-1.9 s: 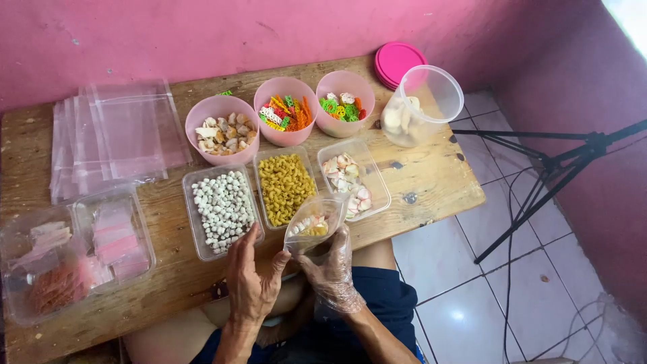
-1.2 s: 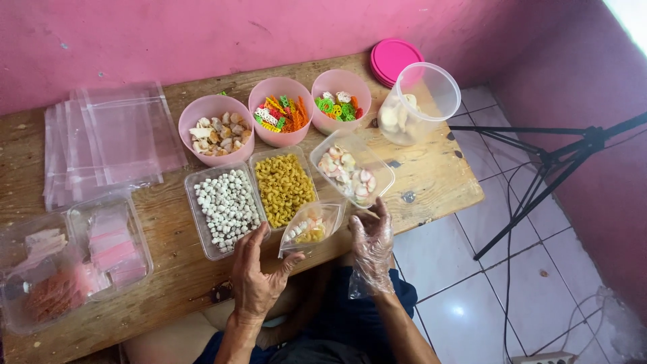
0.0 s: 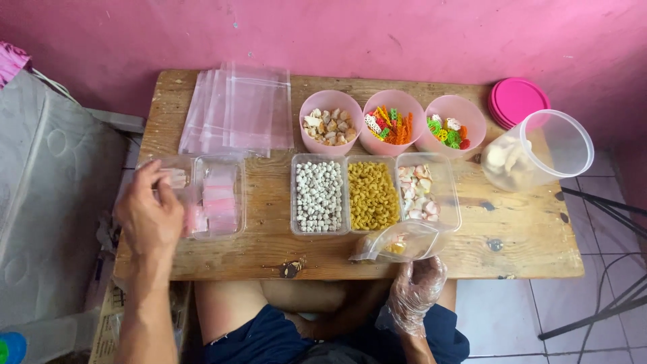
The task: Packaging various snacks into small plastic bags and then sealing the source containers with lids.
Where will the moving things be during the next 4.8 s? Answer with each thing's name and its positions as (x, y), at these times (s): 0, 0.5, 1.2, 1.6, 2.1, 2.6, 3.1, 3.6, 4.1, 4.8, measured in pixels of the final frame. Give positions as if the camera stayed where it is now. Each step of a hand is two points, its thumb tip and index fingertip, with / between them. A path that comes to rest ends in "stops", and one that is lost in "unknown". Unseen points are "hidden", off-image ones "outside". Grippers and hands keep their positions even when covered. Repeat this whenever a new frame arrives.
small sachet of white seasoning: (174, 177) (173, 177) (238, 265) (355, 313) (366, 317) (371, 311) (381, 311) (395, 319) (411, 295) hidden
left hand: (161, 179)/(160, 161) (161, 187)/(169, 175) (232, 255)/(236, 242) (356, 309)/(363, 282) (360, 308)/(361, 303) (364, 309)/(357, 282) (376, 312)/(370, 289) (389, 326)/(387, 316) (392, 312)/(360, 288) (374, 268)/(369, 245)
right hand: (409, 258)/(427, 250) (408, 256)/(425, 252) (420, 288)/(434, 280) (366, 324)/(371, 295) (382, 311)/(370, 307) (394, 319)/(381, 293) (400, 318)/(402, 303) (413, 335)/(418, 319) (449, 324)/(420, 305) (376, 310)/(364, 264)

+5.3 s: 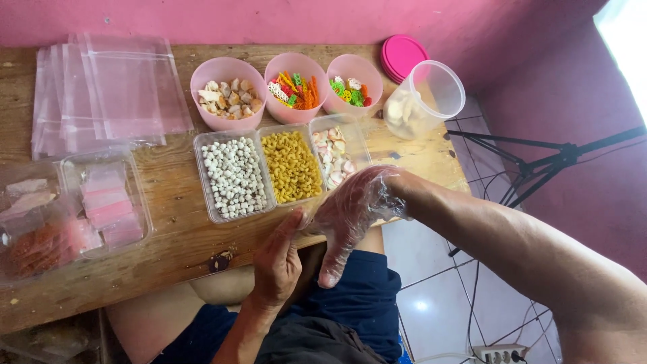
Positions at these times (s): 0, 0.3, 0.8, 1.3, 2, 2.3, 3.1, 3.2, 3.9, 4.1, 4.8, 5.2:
clear zip bag of mixed snacks: (311, 220) (316, 218) (326, 206) (326, 206) (326, 206) (326, 206) (326, 206) (326, 206) (326, 206) (326, 206) (342, 223) (336, 216)
small sachet of red chili powder: (45, 246) (45, 246) (45, 246) (45, 237) (138, 254) (262, 278) (284, 280) (284, 273) (360, 245) (371, 210) (385, 203) (393, 198)
left hand: (296, 233)/(299, 215) (296, 235)/(299, 216) (182, 236)/(171, 221) (76, 221)/(47, 197) (113, 249)/(101, 230) (258, 276)/(249, 242) (282, 284)/(274, 268) (281, 278)/(272, 269) (307, 244)/(272, 218) (314, 236)/(294, 201) (350, 253)/(314, 186) (344, 239)/(301, 191)
right hand: (321, 275)/(293, 245) (332, 291)/(332, 237) (360, 326)/(345, 316) (310, 333)/(294, 322) (285, 306)/(281, 298) (267, 282)/(264, 273) (305, 270)/(289, 260) (314, 266)/(309, 256) (367, 263)/(362, 249) (371, 227)/(368, 213) (357, 186)/(359, 201) (397, 213)/(397, 200)

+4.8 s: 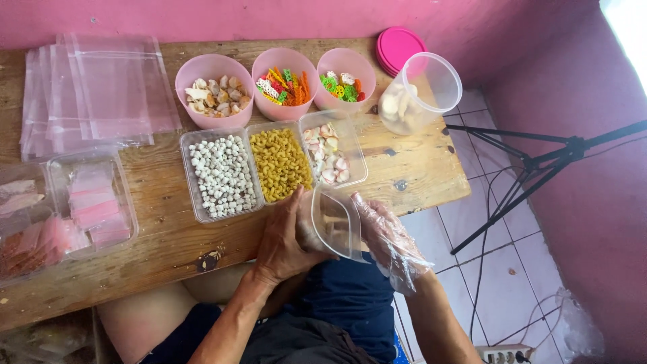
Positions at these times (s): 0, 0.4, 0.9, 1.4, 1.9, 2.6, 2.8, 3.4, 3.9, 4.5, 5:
clear zip bag of mixed snacks: (330, 222) (324, 215) (316, 216) (312, 220) (312, 219) (312, 212) (330, 209) (339, 210) (339, 213) (340, 217) (305, 273)
small sachet of red chili powder: (371, 201) (378, 197) (317, 194) hidden hidden hidden hidden hidden hidden hidden hidden
left hand: (339, 253)/(300, 185) (334, 239)/(287, 190) (337, 238)/(284, 195) (334, 234)/(284, 192) (335, 236)/(286, 192) (341, 240)/(280, 195) (341, 237)/(278, 197) (318, 210)/(311, 197) (317, 214)/(306, 194) (322, 218)/(313, 199) (289, 281)/(290, 260)
right hand: (342, 185)/(348, 199) (380, 213)/(379, 199) (304, 211)/(350, 226) (251, 207)/(296, 212) (250, 212)/(285, 216) (287, 255)/(302, 221) (322, 240)/(345, 187) (360, 216)/(362, 213) (358, 212)/(356, 209) (359, 212)/(355, 210) (325, 269)/(321, 268)

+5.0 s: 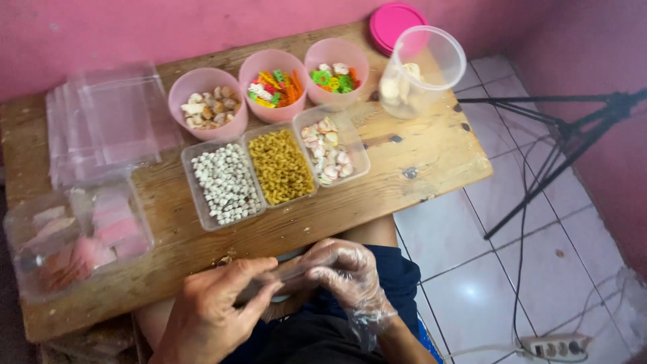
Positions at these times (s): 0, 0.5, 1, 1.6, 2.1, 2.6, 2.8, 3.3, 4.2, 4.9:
clear zip bag of mixed snacks: (283, 278) outside outside outside (99, 346) hidden hidden hidden hidden hidden
left hand: (275, 286)/(272, 265) outside outside outside (120, 341)/(88, 349) (138, 319)/(100, 325) (188, 262)/(164, 254) (215, 234)/(184, 214) (204, 247)/(195, 236) (185, 236)/(171, 220)
right hand: (307, 271)/(306, 270) outside/(214, 346) (252, 311)/(247, 301) (261, 298)/(258, 291) (260, 296)/(259, 284) (284, 239)/(288, 241) (284, 220)/(294, 223) (315, 207)/(312, 207) (443, 51)/(441, 49) (406, 163)/(410, 152)

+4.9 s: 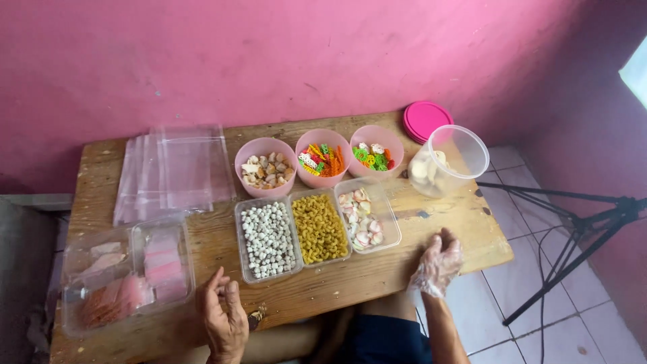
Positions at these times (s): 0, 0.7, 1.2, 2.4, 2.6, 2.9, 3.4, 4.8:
left hand: (232, 287)/(221, 269) (150, 278)/(146, 269) (211, 300)/(194, 293) (259, 259)/(261, 256) (267, 289)/(263, 283) (326, 324)/(325, 318) (219, 307)/(211, 279) (264, 288)/(250, 268)
right hand: (437, 239)/(440, 229) (407, 243)/(413, 234) (403, 244)/(404, 238) (400, 241)/(405, 240) (397, 265)/(403, 261) (316, 329)/(324, 310) (331, 333)/(333, 323) (337, 268)/(336, 265)

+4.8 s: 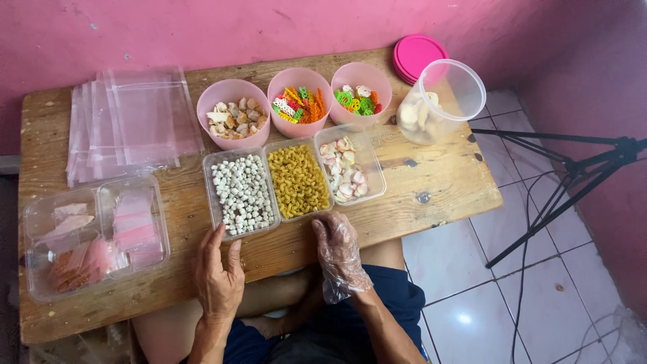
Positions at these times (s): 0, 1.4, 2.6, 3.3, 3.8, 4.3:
clear tray of pink-white crackers: (350, 164) (350, 164) (350, 164) (347, 156) (341, 154) (340, 155)
clear tray of yellow macaroni: (298, 179) (289, 170) stops
clear tray of white ball snacks: (242, 193) (254, 233) (297, 252) (285, 240) (288, 234) (293, 233)
left hand: (239, 245)/(222, 226) (254, 281)/(212, 235) (298, 295)/(269, 288) (284, 279)/(254, 278) (287, 270)/(257, 271) (293, 266)/(263, 269)
right hand: (317, 222)/(316, 219) (331, 215)/(335, 224) (341, 217)/(337, 217) (352, 206)/(348, 206) (344, 201)/(341, 206) (340, 200)/(335, 201)

